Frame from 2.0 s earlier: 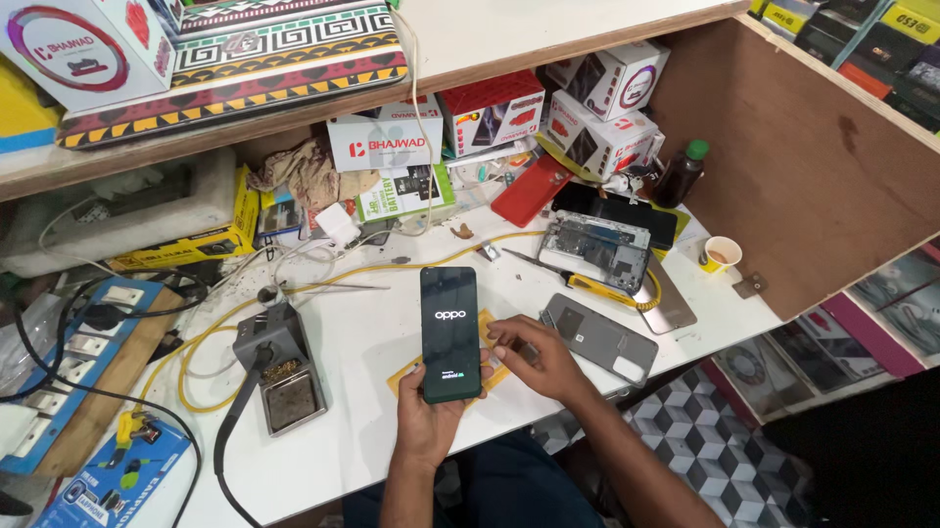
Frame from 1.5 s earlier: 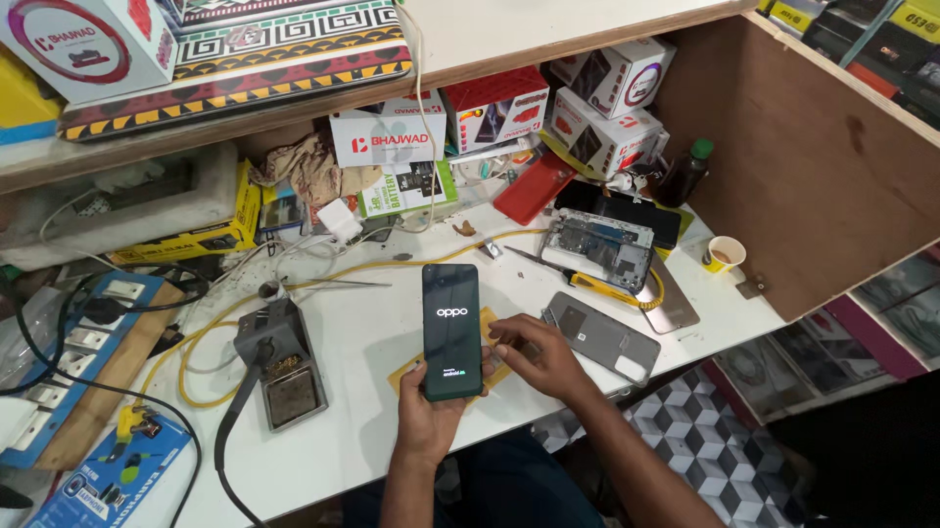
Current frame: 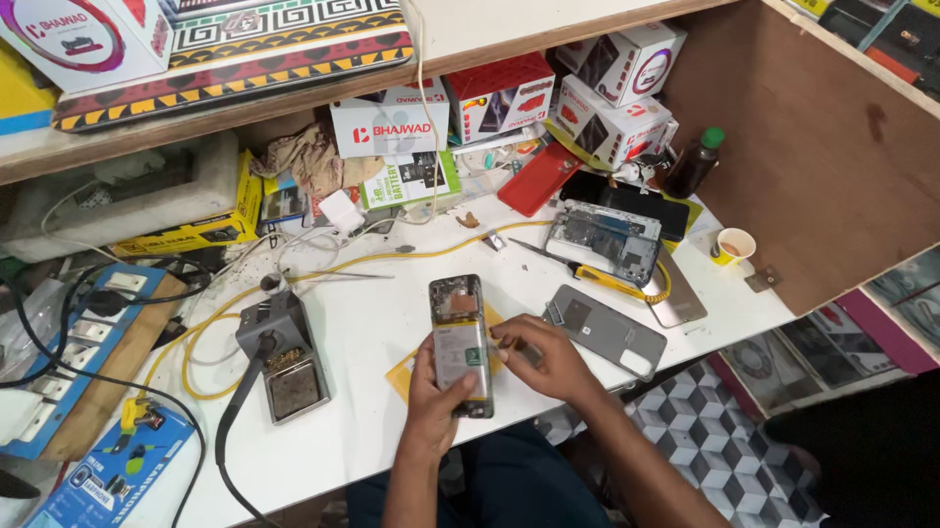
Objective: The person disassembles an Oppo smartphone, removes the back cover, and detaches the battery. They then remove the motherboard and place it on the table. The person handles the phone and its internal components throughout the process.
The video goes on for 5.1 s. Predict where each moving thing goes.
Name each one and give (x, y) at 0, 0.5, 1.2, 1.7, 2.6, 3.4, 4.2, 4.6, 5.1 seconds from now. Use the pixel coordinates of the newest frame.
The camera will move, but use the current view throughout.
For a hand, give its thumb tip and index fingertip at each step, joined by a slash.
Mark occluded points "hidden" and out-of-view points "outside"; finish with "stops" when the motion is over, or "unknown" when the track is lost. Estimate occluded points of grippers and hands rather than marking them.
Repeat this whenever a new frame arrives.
Oppo smartphone: (461, 346) (459, 343) (462, 344) (459, 343) (443, 349) (442, 355) (438, 356) (437, 378) (439, 380)
phone battery with yellow edges: (461, 359) (462, 356) (463, 358) (461, 357) (447, 361) (448, 366) (443, 368) (440, 390) (476, 359)
phone motherboard with copper patch: (457, 299) (452, 299) (455, 300) (451, 299) (428, 307) (421, 318) (417, 317) (415, 336) (420, 334)
left hand: (475, 376)/(446, 333) (472, 365)/(449, 328) (475, 366)/(452, 327) (467, 368)/(448, 328) (410, 348)/(443, 323) (408, 351)/(456, 331) (399, 353)/(450, 332) (389, 356)/(450, 334) (398, 354)/(447, 333)
right hand: (503, 353)/(494, 334) (506, 331)/(499, 318) (477, 324)/(478, 316) (478, 323)/(480, 318) (464, 358)/(462, 332) (477, 343)/(479, 336) (451, 364)/(471, 349) (460, 366)/(472, 363) (506, 332)/(498, 344)

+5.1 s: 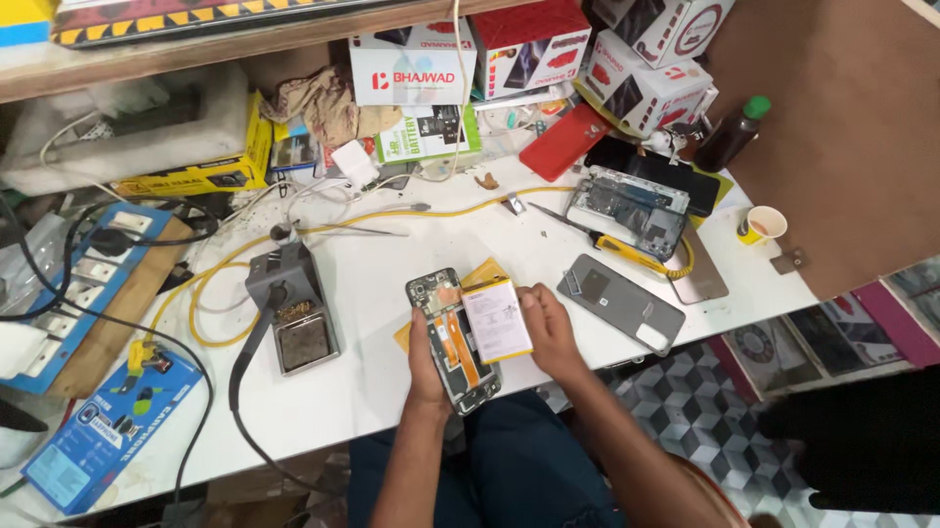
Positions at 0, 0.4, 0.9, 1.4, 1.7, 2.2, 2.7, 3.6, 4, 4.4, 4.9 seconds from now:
Oppo smartphone: (454, 340) (454, 341) (457, 342) (460, 341) (462, 340) (465, 343) (457, 346) (477, 377) (459, 340) (468, 341) (470, 338)
phone battery with yellow edges: (496, 321) (538, 279) (546, 264) (547, 254) stops
phone motherboard with copper patch: (436, 293) (437, 295) (444, 292) (448, 290) (452, 292) (457, 294) (445, 295) (466, 322) (450, 291) (463, 289) (461, 289)
left hand: (414, 312)/(463, 294) (400, 309)/(474, 291) (396, 314)/(473, 299) (400, 317)/(480, 303) (402, 319)/(480, 300) (405, 321)/(482, 305) (409, 312)/(473, 303) (429, 357)/(490, 335) (422, 315)/(469, 306) (434, 322)/(466, 315) (436, 320)/(472, 311)
right hand: (525, 296)/(514, 308) (587, 269)/(560, 264) (562, 275)/(582, 249) (534, 284)/(575, 245) (521, 297)/(557, 252) (526, 293)/(527, 263) (501, 320)/(489, 305) (515, 303)/(508, 293) (489, 324)/(489, 312) (465, 322)/(466, 309) (469, 326)/(458, 309)

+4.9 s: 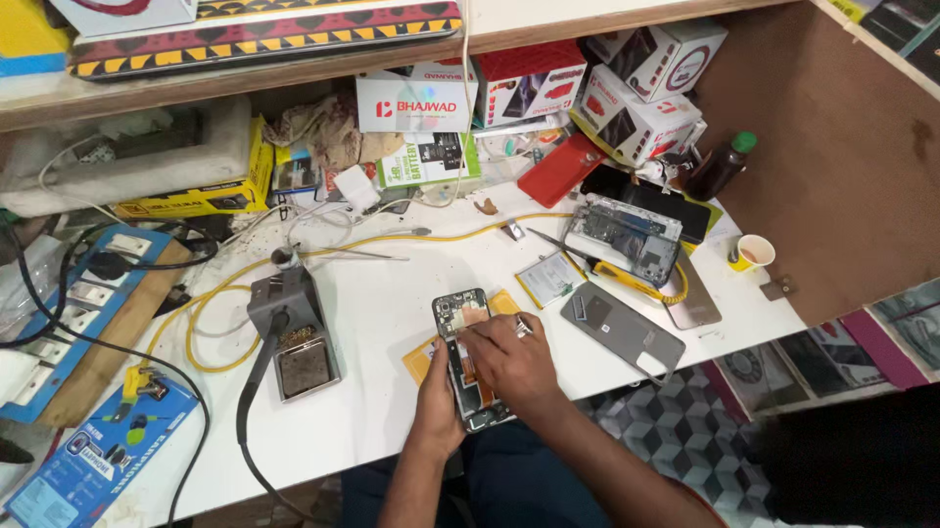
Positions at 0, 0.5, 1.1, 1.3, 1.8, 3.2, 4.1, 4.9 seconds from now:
phone motherboard with copper patch: (463, 311) (467, 312) (468, 311) (468, 309) (469, 310) (473, 311) (473, 312) (484, 315)
left hand: (438, 342)/(473, 333) (442, 343)/(476, 336) (448, 342)/(481, 327) (447, 342)/(480, 323) (442, 340)/(484, 332) (486, 371)/(481, 339) (486, 372)/(480, 338) (467, 341)/(487, 332)
right hand: (472, 350)/(462, 333) (474, 345)/(469, 335) (470, 343)/(476, 332) (470, 345)/(474, 333) (475, 372)/(483, 360) (485, 338)/(486, 326) (490, 350)/(487, 344) (501, 370)/(516, 364)

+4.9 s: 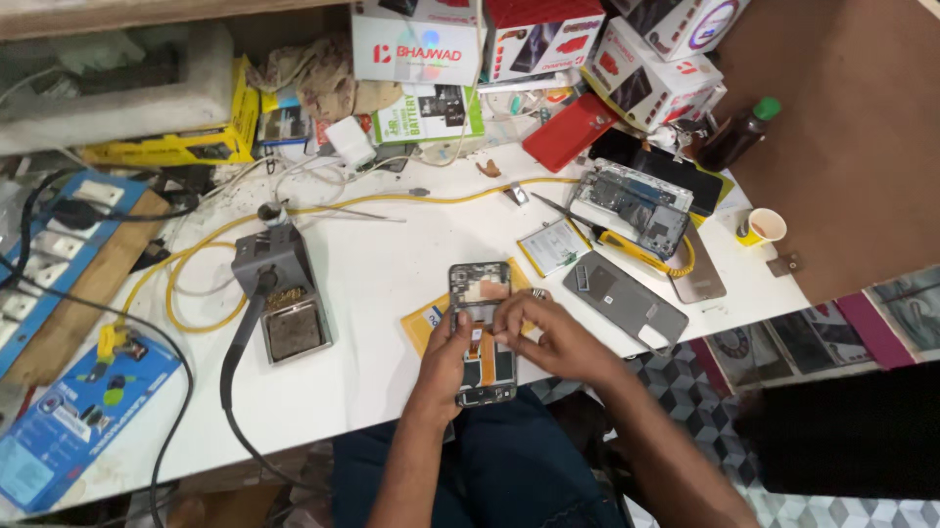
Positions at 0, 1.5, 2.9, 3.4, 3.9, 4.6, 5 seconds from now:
phone motherboard with copper patch: (482, 285) (462, 278) (470, 283) (480, 285) stops
left hand: (463, 311)/(484, 301) (472, 347)/(475, 296) (475, 347)/(485, 296) (484, 351)/(492, 301) stops
right hand: (499, 341)/(515, 336) (510, 403)/(520, 380) (532, 295)/(524, 289) (513, 291)/(513, 281) (511, 290)/(510, 277) (508, 283)/(508, 279) (511, 286)/(513, 273)

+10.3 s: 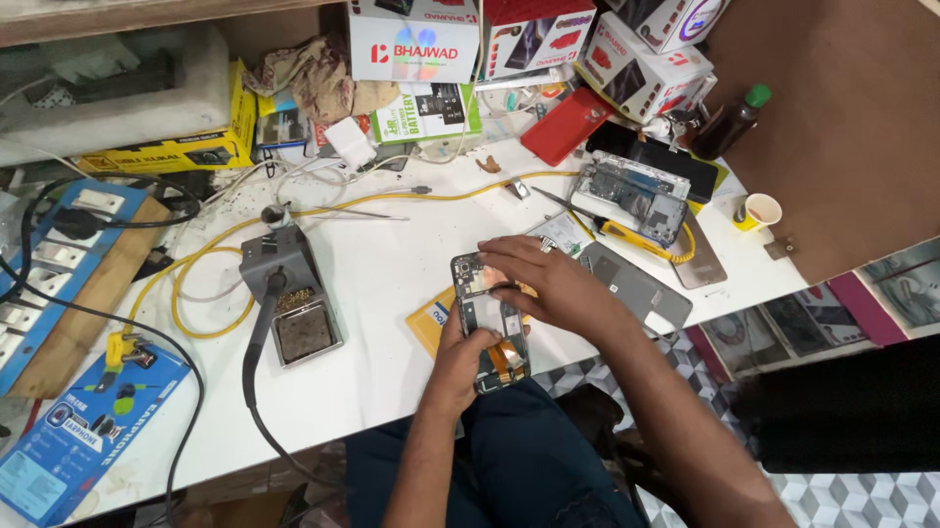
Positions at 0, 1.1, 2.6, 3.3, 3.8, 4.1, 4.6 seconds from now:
Oppo smartphone: (491, 323) (490, 321) (482, 323) (480, 327) (459, 323) (454, 317) (476, 322)
phone motherboard with copper patch: (482, 274) (509, 255) (555, 258) (553, 255) (547, 257) (547, 258) (574, 259)
left hand: (495, 336)/(490, 288) (493, 336)/(491, 282) (487, 340)/(489, 288) (479, 341)/(483, 289) (404, 316)/(452, 283) (428, 319)/(442, 282) (470, 326)/(466, 277)
right hand: (497, 302)/(480, 258) (529, 277)/(519, 244) (575, 264)/(549, 252) (582, 262)/(550, 246) (562, 267)/(548, 246) (564, 270)/(549, 248) (595, 278)/(574, 244)

